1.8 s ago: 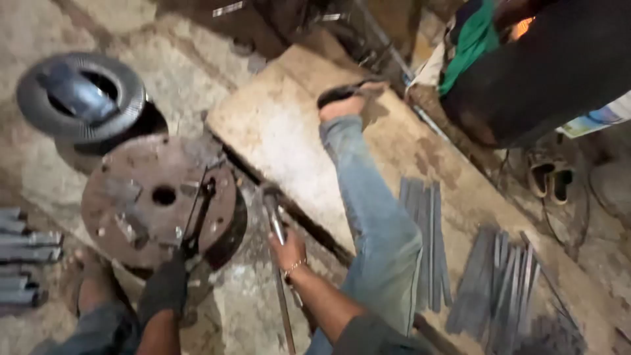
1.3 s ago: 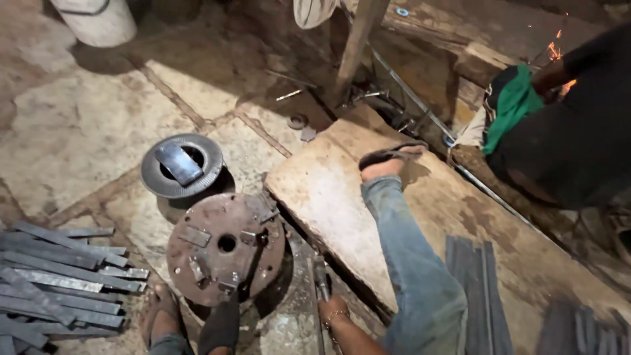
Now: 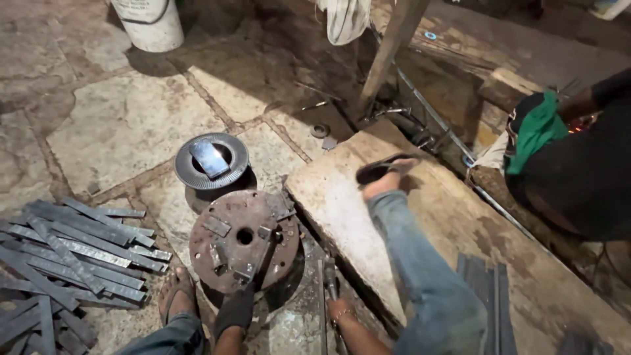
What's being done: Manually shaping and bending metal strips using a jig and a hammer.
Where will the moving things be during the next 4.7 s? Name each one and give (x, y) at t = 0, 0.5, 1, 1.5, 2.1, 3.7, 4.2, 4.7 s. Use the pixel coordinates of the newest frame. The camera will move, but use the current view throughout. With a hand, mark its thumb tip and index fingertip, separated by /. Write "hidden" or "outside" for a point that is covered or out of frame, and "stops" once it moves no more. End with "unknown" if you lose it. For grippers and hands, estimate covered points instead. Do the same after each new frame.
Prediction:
steel hammer: (331, 283) (331, 285) hidden hidden (329, 291) (291, 254) hidden hidden
flat gray metal strip: (265, 256) (262, 254) (269, 291) (257, 254) (257, 262) (256, 247) hidden hidden
left hand: (250, 284)/(245, 293) (247, 288)/(246, 295) (235, 275)/(234, 279) (240, 283)/(237, 295) (243, 288)/(239, 300) (241, 270)/(240, 280) (258, 279)/(256, 276) (267, 284)/(255, 280)

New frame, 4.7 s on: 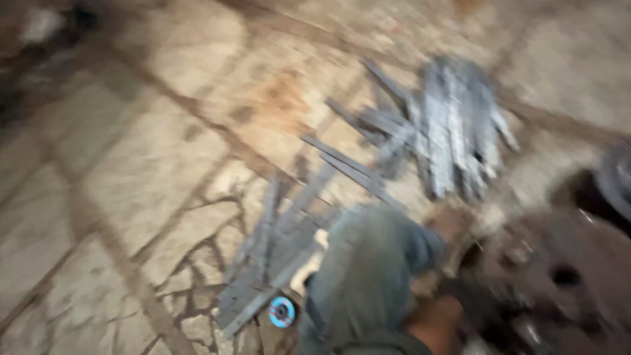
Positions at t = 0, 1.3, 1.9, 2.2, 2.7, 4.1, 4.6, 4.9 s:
steel hammer: hidden (572, 335) outside (586, 331) (568, 308) (560, 334) outside (558, 319)
flat gray metal strip: hidden (502, 280) (534, 275) (516, 280) (516, 273) (524, 282) (542, 277) (519, 285)
left hand: (503, 315)/(491, 294) (484, 276)/(476, 273) (479, 276)/(472, 274) (490, 278)/(472, 274) (490, 274)/(479, 274) (502, 282)/(504, 276) (499, 278)/(484, 266) (498, 276)/(486, 266)
right hand: (493, 347)/(507, 347) (538, 342)/(568, 347) outside (552, 346)/outside (544, 332)/(567, 348) (519, 340)/(534, 354) outside (523, 339)/(541, 353)

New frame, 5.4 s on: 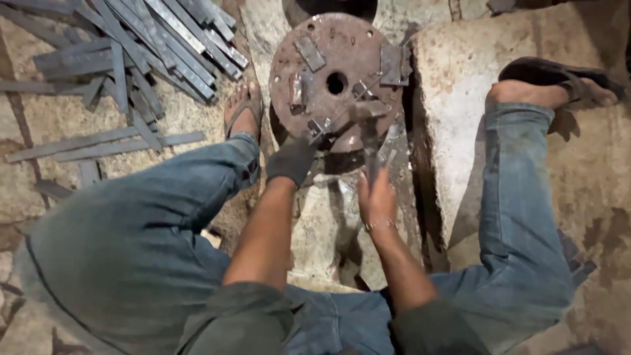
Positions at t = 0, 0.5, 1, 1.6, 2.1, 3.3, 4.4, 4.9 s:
steel hammer: (371, 148) (377, 142) (373, 136) (474, 181) (492, 177) stops
flat gray metal strip: (330, 130) (324, 134) (322, 131) (371, 120) (445, 164) (475, 204) (460, 192) (465, 178)
long rusty straight bar: (359, 217) (359, 217) (359, 217) (359, 217) (359, 217) (419, 201) (454, 179) (457, 172)
left hand: (315, 140)/(306, 141) (307, 147)/(296, 152) (308, 149)/(296, 153) (346, 152)/(340, 150) (414, 217)/(418, 196) (438, 182)/(426, 164) (466, 144)/(461, 140) (470, 134)/(467, 133)
right hand: (362, 175)/(377, 175) (369, 166)/(384, 168) (369, 164)/(385, 161) (449, 195)/(461, 201) (444, 180)/(431, 175) (483, 200)/(477, 191) (467, 185)/(463, 173) (468, 176)/(466, 163)

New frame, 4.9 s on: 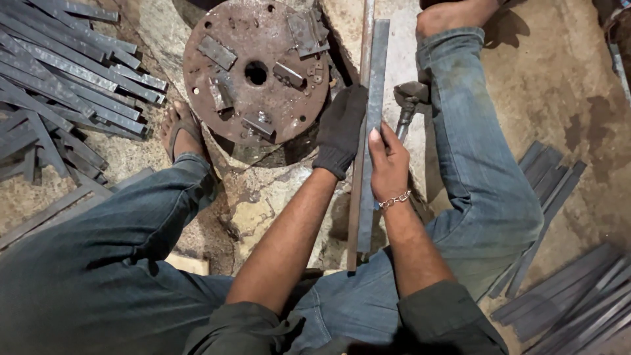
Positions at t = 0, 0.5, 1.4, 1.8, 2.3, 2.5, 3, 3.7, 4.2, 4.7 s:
steel hammer: (405, 118) (405, 118) (405, 118) (405, 118) (405, 118) (405, 118) (405, 118) (405, 118) (389, 132) (365, 144)
flat gray metal strip: (373, 136) (372, 141) (373, 138) (371, 138) (368, 144) (364, 141) (326, 123) (296, 93) (282, 90) (278, 89)
long rusty straight bar: (360, 133) (360, 134) (361, 129) (359, 129) (356, 132) (343, 147) (328, 204) (312, 204) stops
left hand: (359, 91)/(362, 91) (358, 93)/(359, 92) (360, 89)/(362, 90) (358, 88)/(360, 89) (349, 93)/(351, 94) (343, 115)/(340, 114) (330, 173)/(329, 177) (257, 146)/(247, 150) (250, 148)/(251, 150) (249, 141)/(243, 142)
right hand: (372, 134)/(371, 120) (372, 136)/(369, 124) (373, 132)/(380, 118) (371, 135)/(379, 120) (368, 135)/(374, 121) (360, 138)/(369, 121) (335, 140)/(340, 128) (305, 91)/(299, 88) (371, 138)/(403, 129) (364, 162)/(380, 158)

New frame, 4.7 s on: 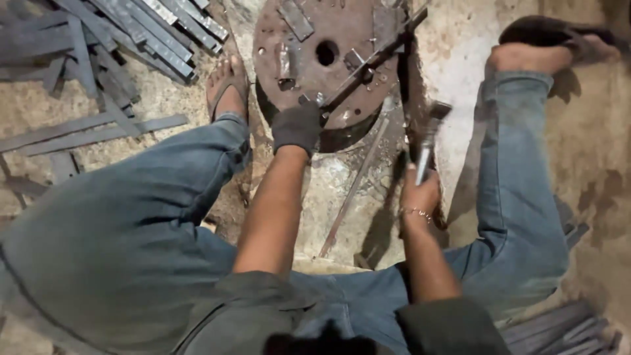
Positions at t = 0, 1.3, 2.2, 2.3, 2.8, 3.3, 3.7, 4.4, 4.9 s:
steel hammer: (427, 150) (386, 124) (373, 135) (378, 124) (381, 118) (367, 121) (414, 139) (534, 150) (534, 150)
flat gray metal strip: (363, 71) (363, 68) (360, 71) (361, 63) (363, 60) (370, 70) (365, 65) (393, 82) (540, 167)
left hand: (316, 111)/(308, 111) (314, 118)/(314, 118) (311, 115)/(311, 118) (312, 114)/(312, 118) (312, 114)/(306, 114) (312, 118)/(309, 121) (325, 119)/(318, 123) (407, 136)/(415, 152) (583, 183)/(611, 232)
right hand: (413, 167)/(428, 169) (366, 157)/(380, 149) (361, 159)/(376, 155) (360, 154)/(375, 151) (361, 147)/(377, 145) (359, 152)/(375, 149) (393, 161)/(408, 166) (416, 154)/(426, 141) (469, 138)/(467, 134)

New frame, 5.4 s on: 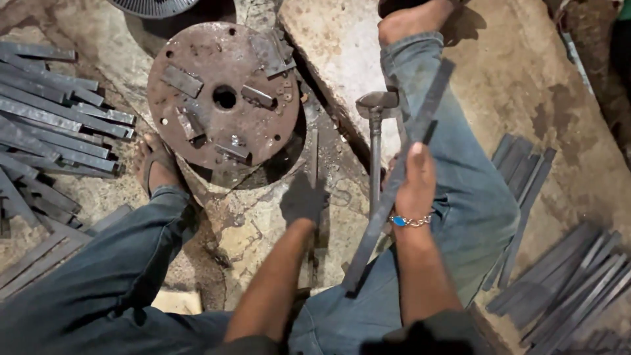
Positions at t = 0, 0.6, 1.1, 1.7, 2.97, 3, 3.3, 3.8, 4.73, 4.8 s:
flat gray metal strip: (399, 177) (365, 167) (355, 175) (355, 167) (356, 156) (356, 157) (360, 147) (366, 153) (354, 158) (355, 158)
long rusty straight bar: (314, 197) (329, 189) (342, 152) (343, 154) (343, 151) (344, 152) (347, 151) (347, 154) stops
left hand: (322, 177)/(305, 178) (336, 176)/(324, 161) (343, 130)/(339, 119) (340, 126)/(340, 117) (342, 122)/(339, 112) (343, 122)/(340, 111) (347, 126)/(344, 116) (346, 127)/(343, 118) (341, 125)/(338, 114) (342, 125)/(337, 114)
right hand: (418, 145)/(402, 150) (366, 158)/(364, 142) (356, 157)/(357, 142) (356, 153)/(356, 138) (356, 144)/(356, 131) (357, 143)/(358, 130) (362, 139)/(359, 127) (373, 136)/(364, 128) (355, 144)/(358, 130) (356, 143)/(359, 129)

